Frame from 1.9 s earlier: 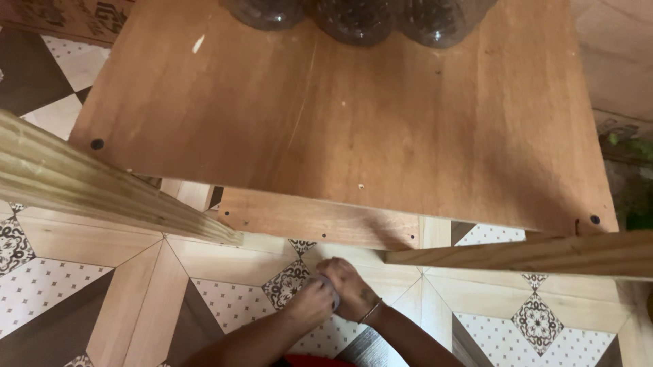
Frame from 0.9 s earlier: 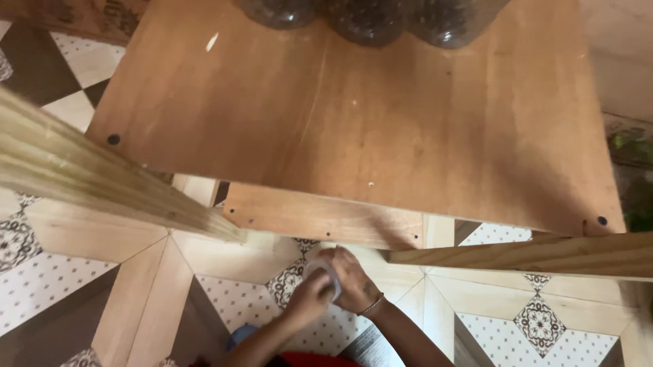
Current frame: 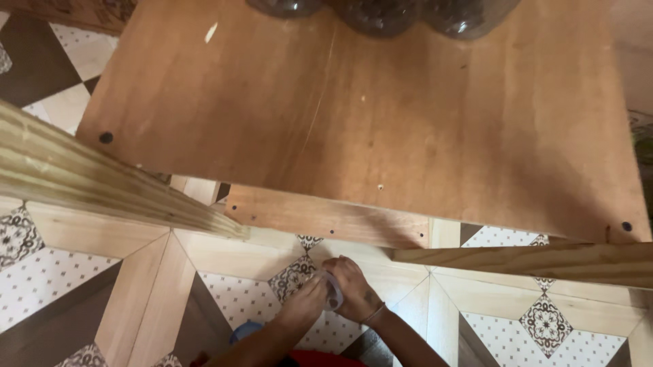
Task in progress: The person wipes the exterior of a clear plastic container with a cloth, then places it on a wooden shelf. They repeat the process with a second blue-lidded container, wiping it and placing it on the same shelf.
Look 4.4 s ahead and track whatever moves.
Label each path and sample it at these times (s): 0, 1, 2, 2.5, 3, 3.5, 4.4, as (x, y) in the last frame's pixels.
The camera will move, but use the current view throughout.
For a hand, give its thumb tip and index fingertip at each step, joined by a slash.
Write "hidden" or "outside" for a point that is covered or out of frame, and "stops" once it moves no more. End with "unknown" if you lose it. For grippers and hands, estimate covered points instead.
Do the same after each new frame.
clear plastic container: (332, 290) (323, 290) (338, 294) (325, 315) (321, 308) (338, 292) (320, 305)
pale wiping cloth: hidden (321, 317) (329, 295) (321, 319) (317, 321) (314, 321) (322, 324)
left hand: (319, 309)/(325, 286) (342, 317)/(337, 302) (325, 316)/(330, 300) (328, 316)/(326, 319) (332, 325)/(332, 310) (312, 340)/(306, 299) (329, 312)/(328, 311)
right hand: (322, 301)/(322, 266) (322, 299)/(315, 271) (324, 320)/(331, 275) (318, 325)/(312, 291) (315, 320)/(311, 289) (331, 310)/(337, 270) (318, 322)/(310, 291)

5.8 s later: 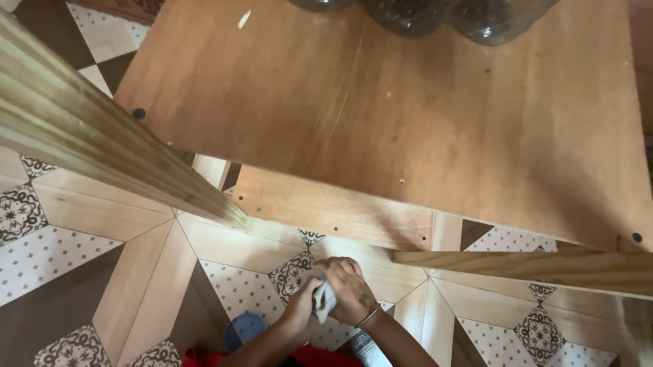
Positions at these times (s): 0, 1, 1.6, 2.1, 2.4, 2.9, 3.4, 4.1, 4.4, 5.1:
clear plastic container: (326, 291) (327, 298) (327, 296) (343, 290) (344, 297) (334, 302) (322, 314) (319, 313) (328, 308) (327, 307)
pale wiping cloth: (323, 302) (333, 309) (328, 313) (328, 287) (332, 283) (329, 307) (324, 315) (316, 327) hidden hidden
left hand: (331, 301)/(334, 296) (340, 323)/(342, 301) (338, 317)/(337, 294) (320, 311)/(327, 290) (325, 303)/(328, 295) (336, 305)/(337, 305) (328, 311)/(328, 308) (327, 312)/(329, 315) (329, 314)/(334, 307) (333, 319)/(336, 313)
right hand: (323, 311)/(317, 266) (329, 313)/(318, 277) (329, 301)/(316, 274) (328, 311)/(331, 272) (331, 318)/(335, 273) (322, 323)/(320, 283) (312, 338)/(306, 292) (312, 335)/(307, 288) (322, 325)/(314, 283) (325, 323)/(316, 284)

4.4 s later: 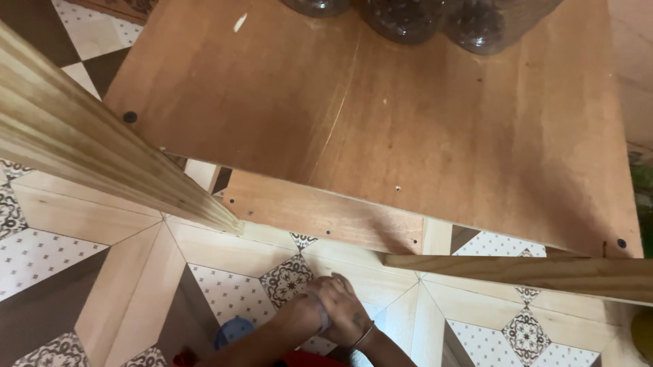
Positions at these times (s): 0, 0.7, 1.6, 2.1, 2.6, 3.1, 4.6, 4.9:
clear plastic container: (321, 313) (320, 312) (322, 293) (320, 300) (337, 288) (347, 299) (360, 277) (360, 277)
pale wiping cloth: hidden hidden (311, 286) (309, 294) (333, 289) (346, 303) (359, 285) (353, 287)
left hand: (321, 319)/(327, 312) (326, 324)/(329, 318) (322, 341)/(335, 305) (322, 311)/(330, 311) (324, 312)/(339, 300) (353, 301)/(359, 293) (356, 302)/(362, 287) (339, 311)/(347, 295)
right hand: (315, 330)/(307, 288) (318, 328)/(309, 289) (329, 311)/(325, 275) (317, 314)/(317, 279) (362, 285)/(351, 253) (369, 272)/(335, 267) (380, 250)/(350, 254) (382, 250)/(358, 256)

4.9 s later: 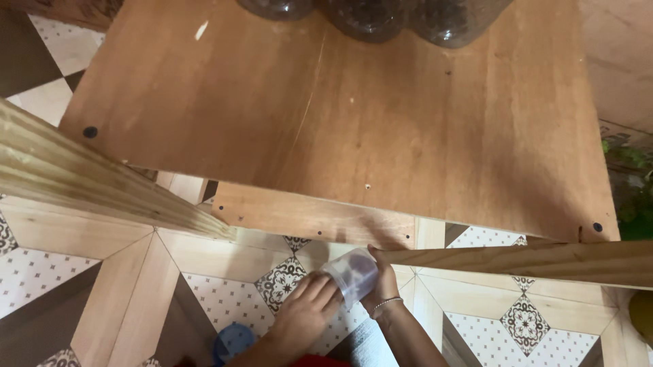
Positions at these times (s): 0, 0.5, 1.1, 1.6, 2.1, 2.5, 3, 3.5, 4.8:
clear plastic container: (352, 274) (350, 277) (337, 285) (336, 283) (344, 275) (333, 295) (348, 328) (346, 300) (339, 280)
pale wiping cloth: (344, 284) (330, 297) (335, 286) (330, 295) (337, 309) (337, 309) (357, 330) (345, 303) (343, 282)
left hand: (331, 309)/(338, 293) (329, 289)/(316, 280) (341, 302)/(343, 288) (315, 291)/(332, 269) (353, 300)/(357, 281) (304, 289)/(328, 273) (347, 338)/(361, 320) (359, 324)/(365, 313) (352, 289)/(360, 280)
right hand: (372, 245)/(350, 253) (376, 246)/(343, 255) (381, 260)/(338, 257) (358, 303)/(337, 246) (360, 292)/(344, 258) (353, 337)/(371, 256) (367, 360)/(351, 296) (357, 282)/(345, 282) (339, 240)/(328, 262)

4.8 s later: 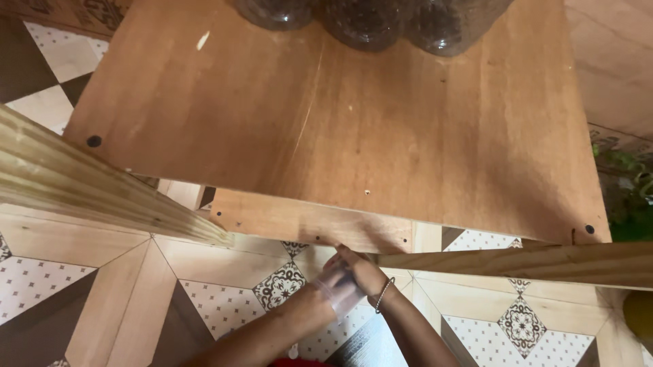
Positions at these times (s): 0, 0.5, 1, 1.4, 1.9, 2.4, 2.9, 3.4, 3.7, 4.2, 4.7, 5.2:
clear plastic container: (340, 286) (338, 293) (342, 289) (339, 292) (340, 293) (337, 274) (338, 295) (342, 291) (337, 303) (349, 288) (361, 265) (344, 275)
pale wiping cloth: (344, 288) (342, 291) (348, 288) (344, 290) (350, 280) (346, 267) (344, 297) (350, 297) (344, 310) (342, 291) (312, 271) (349, 258)
left hand: (353, 295)/(361, 286) (350, 305)/(353, 288) (348, 291)/(351, 276) (338, 307)/(352, 289) (348, 302)/(350, 269) (344, 288)/(344, 268) (354, 311)/(355, 293) (356, 292)/(357, 277) (353, 312)/(360, 294) (334, 325)/(347, 310) (306, 274)/(306, 253) (339, 265)/(338, 248)
right hand: (339, 246)/(328, 269) (340, 261)/(328, 274) (354, 255)/(340, 262) (339, 250)/(326, 269) (361, 314)/(341, 254) (349, 296)/(353, 250) (342, 291)/(331, 261) (357, 263)/(338, 265) (337, 255)/(330, 283) (361, 253)/(347, 265) (395, 251)/(365, 247) (363, 256)/(331, 249)

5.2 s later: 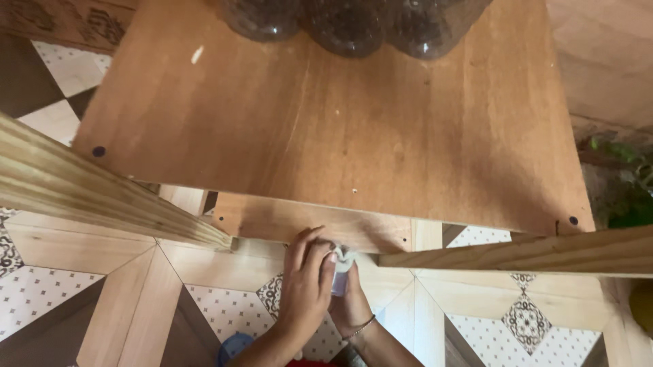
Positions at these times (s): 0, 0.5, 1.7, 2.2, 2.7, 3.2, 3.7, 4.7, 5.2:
clear plastic container: (339, 275) (336, 282) (361, 273) (376, 264) (379, 257) (382, 237) (377, 242) (343, 291) (345, 263)
pale wiping cloth: (342, 258) (328, 250) (345, 261) (362, 257) (383, 269) (358, 238) (346, 231) (338, 282) (332, 251)
left hand: (332, 264)/(330, 248) (320, 247)/(315, 225) (330, 220)/(320, 215) (349, 234)/(338, 248) (386, 280)/(360, 243) (349, 239)/(352, 255) (346, 234)/(347, 237) (345, 297)/(349, 279) (344, 260)/(345, 250)
right hand: (357, 256)/(327, 250) (362, 264)/(340, 255) (390, 249)/(361, 242) (405, 229)/(364, 226) (415, 233)/(373, 224) (436, 229)/(398, 218) (434, 223)/(393, 215) (356, 216)/(319, 254) (380, 242)/(355, 231)

